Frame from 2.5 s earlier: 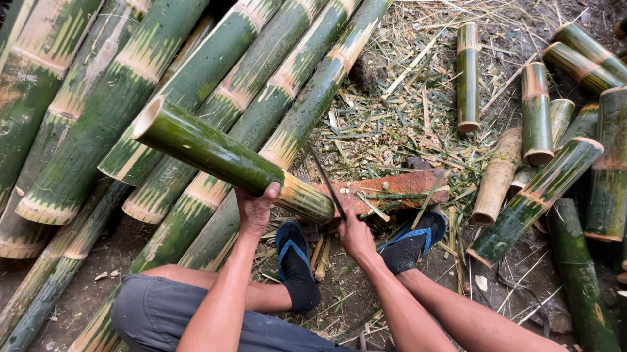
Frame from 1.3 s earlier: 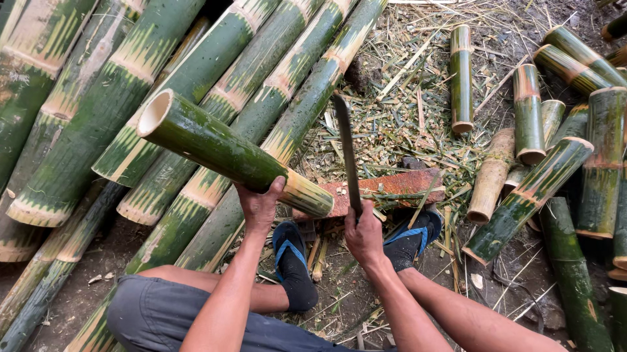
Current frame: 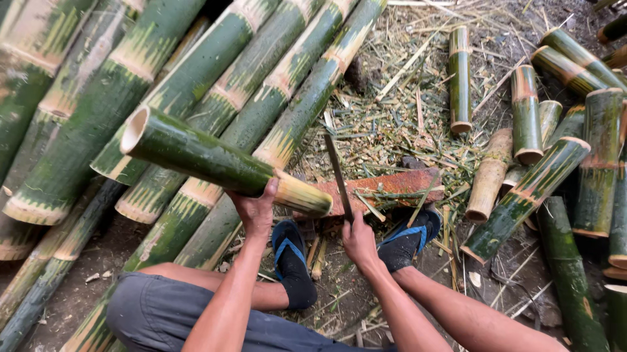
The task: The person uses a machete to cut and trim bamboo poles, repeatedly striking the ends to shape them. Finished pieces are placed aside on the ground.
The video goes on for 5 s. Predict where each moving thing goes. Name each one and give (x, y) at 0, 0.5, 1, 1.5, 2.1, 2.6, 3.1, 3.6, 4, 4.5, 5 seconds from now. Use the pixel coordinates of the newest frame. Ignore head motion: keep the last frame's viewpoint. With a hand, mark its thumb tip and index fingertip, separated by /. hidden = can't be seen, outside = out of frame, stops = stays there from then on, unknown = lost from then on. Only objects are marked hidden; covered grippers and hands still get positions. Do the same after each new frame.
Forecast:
short green bamboo tube with pale streaks: (227, 166) (235, 168) (238, 164) (238, 159) (227, 164) (229, 166) (240, 162) (233, 163) (234, 158) (237, 162) (242, 163)
machete with blue handle: (342, 189) (340, 191) (338, 196) (334, 196) (346, 171) (337, 180) (331, 195) (333, 193) (341, 180) (340, 189) (336, 196)
left hand: (277, 182)/(237, 168) (283, 183)/(241, 169) (286, 183)/(241, 165) (282, 187)/(252, 163) (276, 181)/(233, 169) (276, 189)/(241, 167) (282, 188)/(251, 163) (281, 188)/(250, 164) (285, 181)/(256, 163) (292, 188)/(278, 175) (293, 195)/(284, 180)
right hand: (346, 221)/(353, 217) (346, 218)/(351, 215) (343, 222)/(349, 216) (343, 223)/(347, 220) (347, 210)/(352, 210) (344, 214)/(348, 215) (341, 224)/(347, 215) (341, 221)/(348, 212) (346, 215)/(353, 216) (345, 215)/(349, 204) (342, 223)/(347, 218)

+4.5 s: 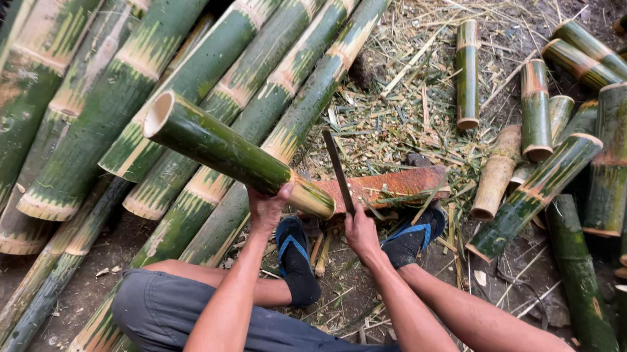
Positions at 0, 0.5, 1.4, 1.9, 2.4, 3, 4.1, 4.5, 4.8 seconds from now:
short green bamboo tube with pale streaks: (239, 159) (243, 161) (267, 195) (275, 191) (285, 195) (300, 154) (246, 141) (250, 145) (249, 146)
machete with blue handle: (343, 186) (339, 193) (350, 205) (346, 207) (343, 209) (360, 203) (362, 167) (344, 172) (342, 189)
left hand: (293, 185)/(280, 173) (295, 192)/(285, 177) (270, 188)/(276, 194) (294, 217)/(293, 176) (296, 214)/(300, 172) (329, 186)/(294, 146) (287, 162)/(256, 145) (292, 168)/(260, 147) (292, 169)/(261, 151)
right hand: (348, 212)/(352, 200) (346, 220)/(351, 215) (351, 225)/(357, 222) (346, 225)/(351, 225) (343, 225)/(349, 226) (362, 229)/(368, 224) (359, 203)/(365, 203) (351, 199)/(355, 196) (350, 218)/(355, 212)

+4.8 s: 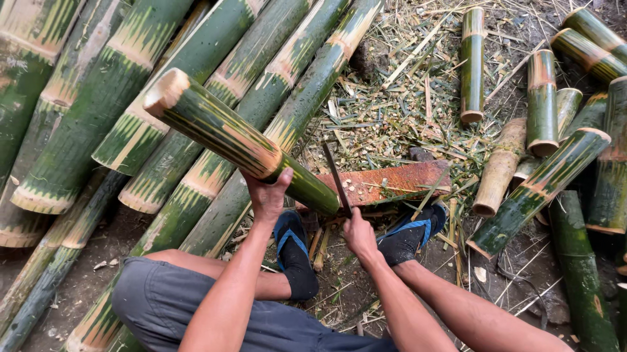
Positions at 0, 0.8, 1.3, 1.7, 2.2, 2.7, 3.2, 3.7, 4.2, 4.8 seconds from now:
machete with blue handle: (341, 191) (344, 186) (341, 195) (346, 181) (344, 185) (343, 187) (340, 191) (350, 172) (346, 171) (344, 168)
left hand: (289, 172)/(257, 151) (299, 180)/(272, 158) (295, 188)/(276, 165) (281, 174)/(245, 156) (287, 173)/(252, 152) (285, 176)/(258, 155) (287, 180)/(264, 154) (286, 166)/(253, 147) (281, 173)/(244, 149) (286, 176)/(254, 149)
right hand: (348, 220)/(354, 214) (350, 213)/(355, 206) (348, 222)/(353, 219) (348, 217)/(355, 216) (351, 212)/(354, 209) (350, 212)/(353, 198) (350, 218)/(354, 214) (354, 209)/(359, 205) (353, 208)/(356, 206) (350, 203)/(350, 205)

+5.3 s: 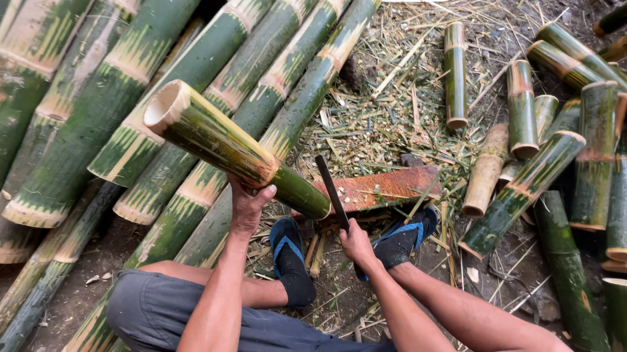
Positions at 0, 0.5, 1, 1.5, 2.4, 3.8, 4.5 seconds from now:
machete with blue handle: (336, 202) (340, 184) (344, 179) (350, 174) (354, 173) (335, 196) (336, 189)
left hand: (273, 189)/(245, 157) (280, 177)/(240, 163) (276, 182)/(242, 161) (286, 184)/(256, 159) (283, 180)/(237, 165) (273, 192)/(246, 167) (275, 182)/(233, 167)
right hand: (342, 231)/(349, 229) (345, 216)/(346, 216) (346, 210)/(351, 210) (351, 209)/(353, 204) (354, 213)/(361, 209) (345, 225)/(350, 217) (345, 220)/(346, 222)

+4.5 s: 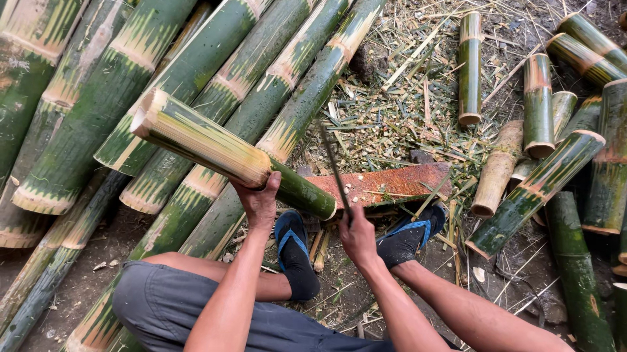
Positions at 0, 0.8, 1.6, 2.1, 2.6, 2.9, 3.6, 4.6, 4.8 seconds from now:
machete with blue handle: (339, 184) (341, 198) (331, 183) (340, 189) (334, 187) (342, 170) (335, 192) (339, 187) (348, 165)
left hand: (278, 175)/(235, 159) (270, 180)/(235, 160) (276, 173)/(227, 159) (275, 172)/(230, 157) (276, 176)/(242, 155) (275, 176)/(248, 158) (272, 184)/(252, 161) (275, 172)/(230, 158) (272, 173)/(227, 162)
right hand: (347, 216)/(348, 217) (350, 227)/(356, 225) (339, 212)/(343, 209) (345, 215)/(352, 209) (343, 215)/(348, 210) (346, 206)/(351, 205) (347, 219)/(350, 211) (345, 214)/(349, 208) (348, 205)/(353, 204)

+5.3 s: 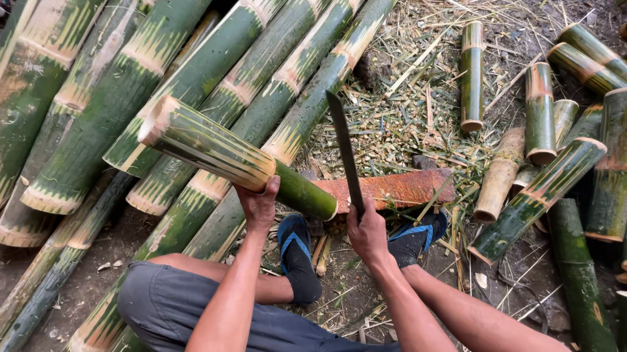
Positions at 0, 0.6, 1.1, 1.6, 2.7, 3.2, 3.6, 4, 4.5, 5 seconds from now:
short green bamboo tube with pale streaks: (239, 162) (241, 159) (239, 157) (239, 159) (238, 159) (240, 158) (233, 159) (241, 158) (376, 150) outside
machete with blue handle: (350, 169) (340, 201) (333, 194) (337, 185) (345, 180) (340, 192) (351, 167) (342, 197) (372, 272) (372, 272)
left hand: (276, 179)/(244, 162) (275, 186)/(240, 156) (284, 174)/(241, 161) (280, 181)/(249, 161) (284, 178)/(252, 160) (280, 185)/(248, 160) (280, 179)/(245, 161) (283, 183)/(262, 161) (398, 163)/(375, 138) (530, 190)/(526, 169)
right hand: (353, 209)/(359, 208) (346, 231)/(351, 229) (344, 226)/(349, 217) (345, 218)/(349, 217) (349, 209)/(356, 209) (349, 221)/(355, 212) (351, 209)/(357, 207) (347, 225)/(354, 223) (388, 281)/(381, 231) outside/(578, 199)

